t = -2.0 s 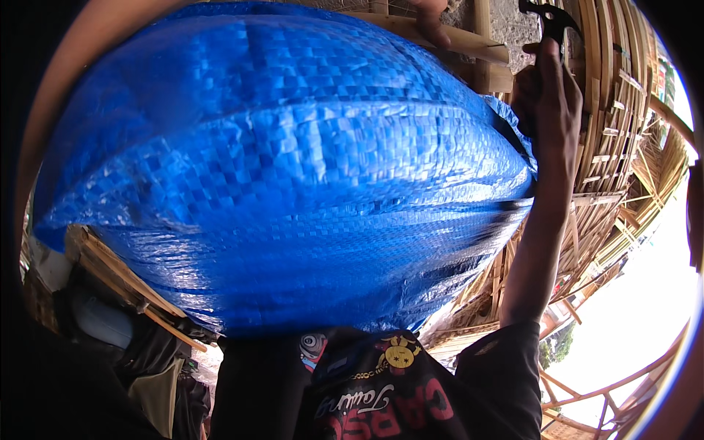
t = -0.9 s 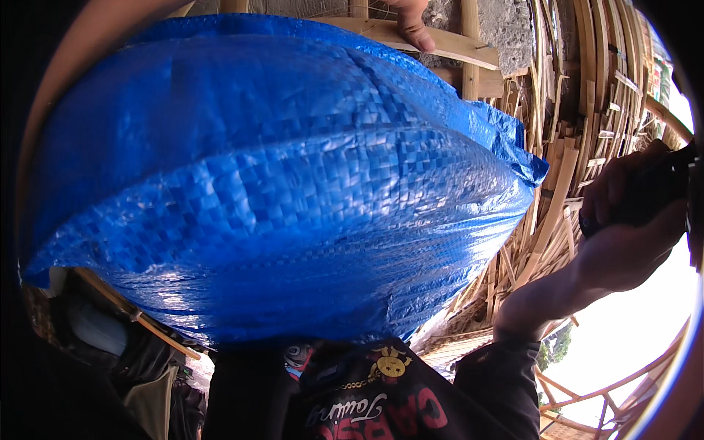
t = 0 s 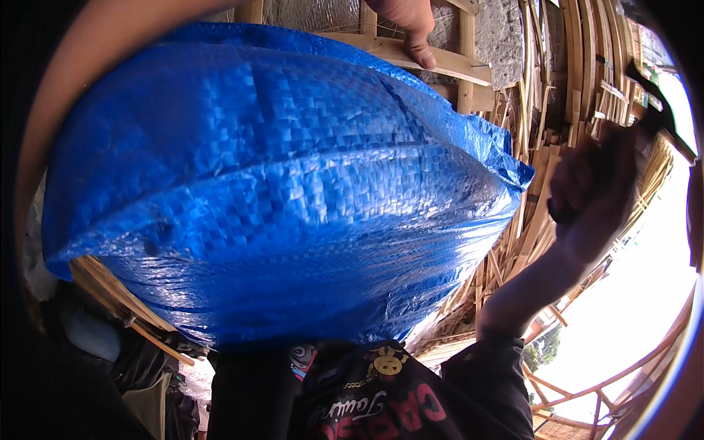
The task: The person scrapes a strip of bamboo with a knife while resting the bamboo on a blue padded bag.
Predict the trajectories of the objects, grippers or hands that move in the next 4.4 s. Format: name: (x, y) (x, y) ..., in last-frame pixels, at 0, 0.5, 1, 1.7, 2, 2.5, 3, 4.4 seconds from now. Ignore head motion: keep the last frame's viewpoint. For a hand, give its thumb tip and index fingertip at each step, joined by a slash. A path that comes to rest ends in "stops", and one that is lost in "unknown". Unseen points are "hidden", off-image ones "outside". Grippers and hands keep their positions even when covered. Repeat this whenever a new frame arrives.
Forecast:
black hammer multi-tool: (627, 143) (560, 105) (624, 149) (606, 190) (611, 222) (548, 119) (617, 230) (516, 129)
bamboo lattice frame: (401, 46) (380, 44) (379, 44) (374, 42) (374, 48) (371, 48) (381, 55) (374, 55)
left hand: (418, 64)/outside (419, 62)/outside (417, 67)/outside (419, 77)/outside (408, 59)/outside (413, 67)/outside (418, 81)/outside (424, 85)/outside
right hand: (626, 135)/(594, 126) (571, 122)/(534, 108) (643, 171)/(587, 147) (590, 161)/(537, 154) (553, 168)/(542, 161) (557, 132)/(518, 149) (638, 223)/(586, 196) (506, 149)/(498, 166)

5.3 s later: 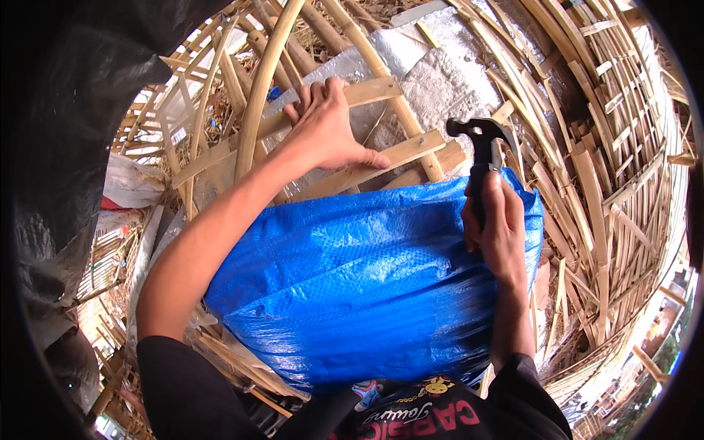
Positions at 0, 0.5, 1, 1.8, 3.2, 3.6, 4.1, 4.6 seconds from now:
black hammer multi-tool: (482, 167) (468, 148) (516, 127) (626, 182) (515, 150) (505, 145) (499, 141) (498, 133)
bamboo lattice frame: (308, 110) (305, 121) (345, 131) (364, 136) (295, 119) (281, 114) (279, 112) (276, 89)
left hand: (385, 169)/(339, 86) (390, 158)/(338, 82) (384, 165)/(343, 96) (393, 160)/(355, 114) (385, 164)/(344, 88) (271, 151)/(241, 148) (264, 175)/(268, 171) (251, 138)/(244, 161)
right hand: (487, 173)/(472, 199) (472, 162)/(471, 190) (530, 151)/(511, 168) (637, 177)/(570, 210) (529, 140)/(501, 162) (527, 132)/(503, 146) (513, 127)/(495, 148) (505, 126)/(488, 147)

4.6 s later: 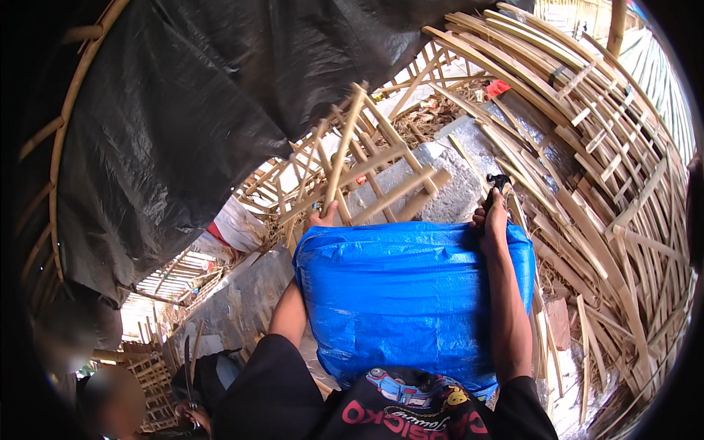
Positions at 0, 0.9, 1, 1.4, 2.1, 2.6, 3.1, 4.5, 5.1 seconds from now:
black hammer multi-tool: (493, 195) (492, 199) (489, 199) (500, 206) (507, 206) (506, 204) (504, 208) (508, 213) (447, 346)
bamboo lattice frame: (357, 176) (292, 119) (288, 114) (318, 84) (352, 105) (352, 101) (354, 110) (362, 117) (366, 113)
left hand: (338, 203)/(330, 221) (303, 147)/(298, 168) (302, 135)/(296, 157) (357, 112)/(328, 128) (374, 153)/(342, 158) (375, 157)/(342, 162) (372, 156)/(341, 162) (371, 167)/(341, 169) (356, 159)/(330, 161)
right hand: (497, 189)/(488, 206) (492, 185)/(486, 197) (492, 185)/(487, 199) (512, 187)/(502, 202) (519, 188)/(507, 201) (519, 186)/(503, 200) (518, 187)/(501, 200) (502, 231)/(501, 224) (548, 317)/(549, 318)

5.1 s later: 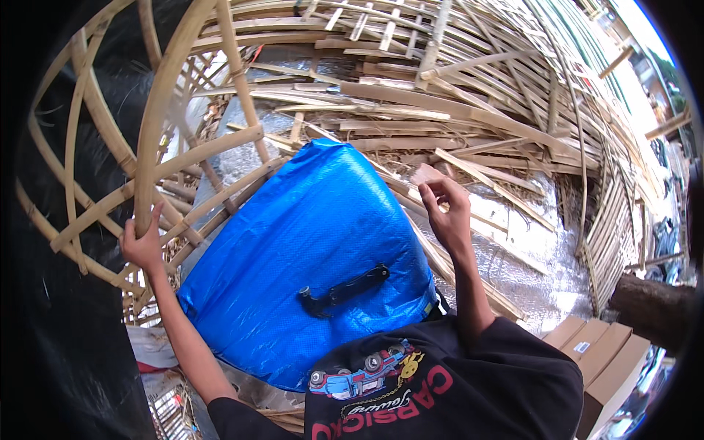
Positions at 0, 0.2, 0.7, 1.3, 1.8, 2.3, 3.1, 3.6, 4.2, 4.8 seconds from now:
black hammer multi-tool: (345, 290) (345, 290) (345, 290) (345, 290) (345, 290) (345, 290) (340, 200) (326, 126) (319, 149) (303, 161)
bamboo lattice frame: (143, 159) (151, 139) (145, 155) (150, 156) (183, 184) (169, 216) stops
thin bamboo strip: (495, 188) (495, 188) (510, 180) (504, 155) (473, 168) (227, 162) (233, 203) (167, 222) (161, 231) (149, 238)
left hand: (160, 204)/(145, 224) (163, 199)/(146, 221) (161, 201)/(146, 220) (161, 197)/(146, 214) (190, 209)/(181, 226) (231, 155)/(256, 144) (192, 191)/(210, 172) (142, 233)/(150, 210) (128, 254)/(137, 222) (122, 263)/(129, 237)
right hand: (424, 191)/(427, 191) (477, 199)/(480, 190) (514, 181)/(514, 179) (515, 150)/(504, 161) (498, 162)/(478, 178) (310, 158)/(307, 125) (353, 204)/(333, 200) (337, 132)/(316, 123) (329, 151)/(301, 143) (308, 166)/(296, 152)

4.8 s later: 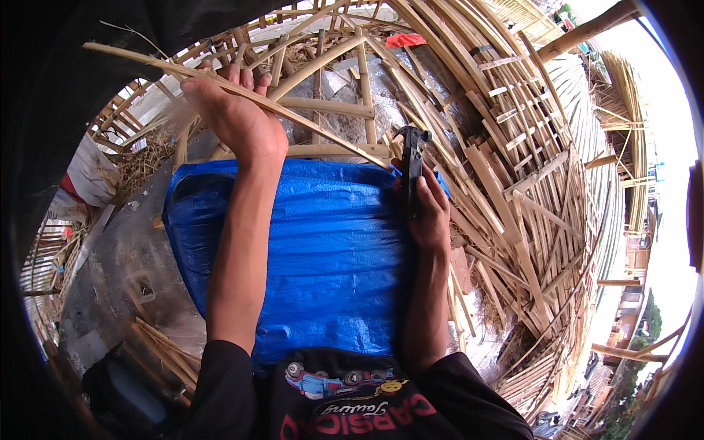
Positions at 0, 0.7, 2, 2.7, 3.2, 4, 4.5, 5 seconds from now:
black hammer multi-tool: (412, 170) (373, 148) (365, 150) (367, 151) (370, 150) (361, 158) stops
thin bamboo strip: (244, 93) (365, 106) (361, 109) (364, 114) (366, 112) (369, 113) (368, 112) (362, 109)
left hand: (180, 82)/(209, 66) (370, 152)/(349, 133) (368, 148)/(361, 136) (376, 149)/(369, 139) (375, 146)/(370, 137) (371, 149)/(374, 136) (377, 156)/(373, 139) (373, 153)/(366, 136)
right hand: (419, 180)/(413, 158) (380, 163)/(379, 138) (379, 170)/(379, 141) (363, 174)/(381, 139) (355, 177)/(378, 144) (363, 175)/(387, 136) (371, 181)/(377, 140) (365, 180)/(375, 138)

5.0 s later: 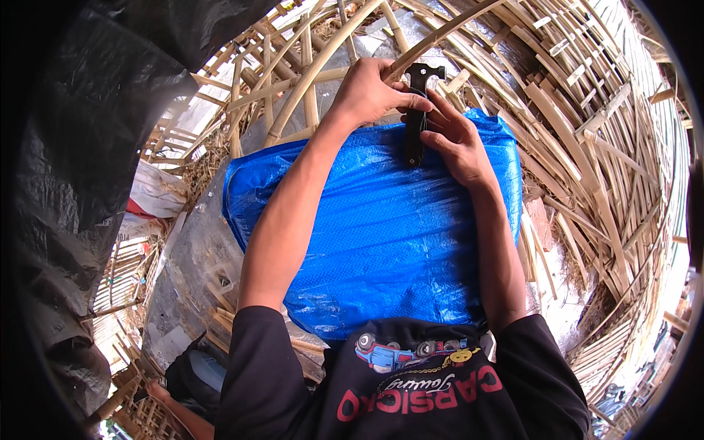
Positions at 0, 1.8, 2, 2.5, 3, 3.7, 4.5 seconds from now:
thin bamboo strip: (401, 64) (405, 70) (405, 70) (395, 66) (382, 58) (383, 61) (377, 64)
left hand: (425, 107)/(414, 90) (428, 111)/(399, 96) (427, 110)/(398, 97) (421, 109)/(388, 98) (428, 86)/(391, 84) (422, 90)/(391, 86) (415, 87)/(390, 84)
right hand: (422, 136)/(424, 91) (426, 132)/(424, 99) (424, 130)/(423, 100) (425, 127)/(422, 98) (419, 135)/(420, 100) (415, 142)/(413, 102) (422, 136)/(419, 114)

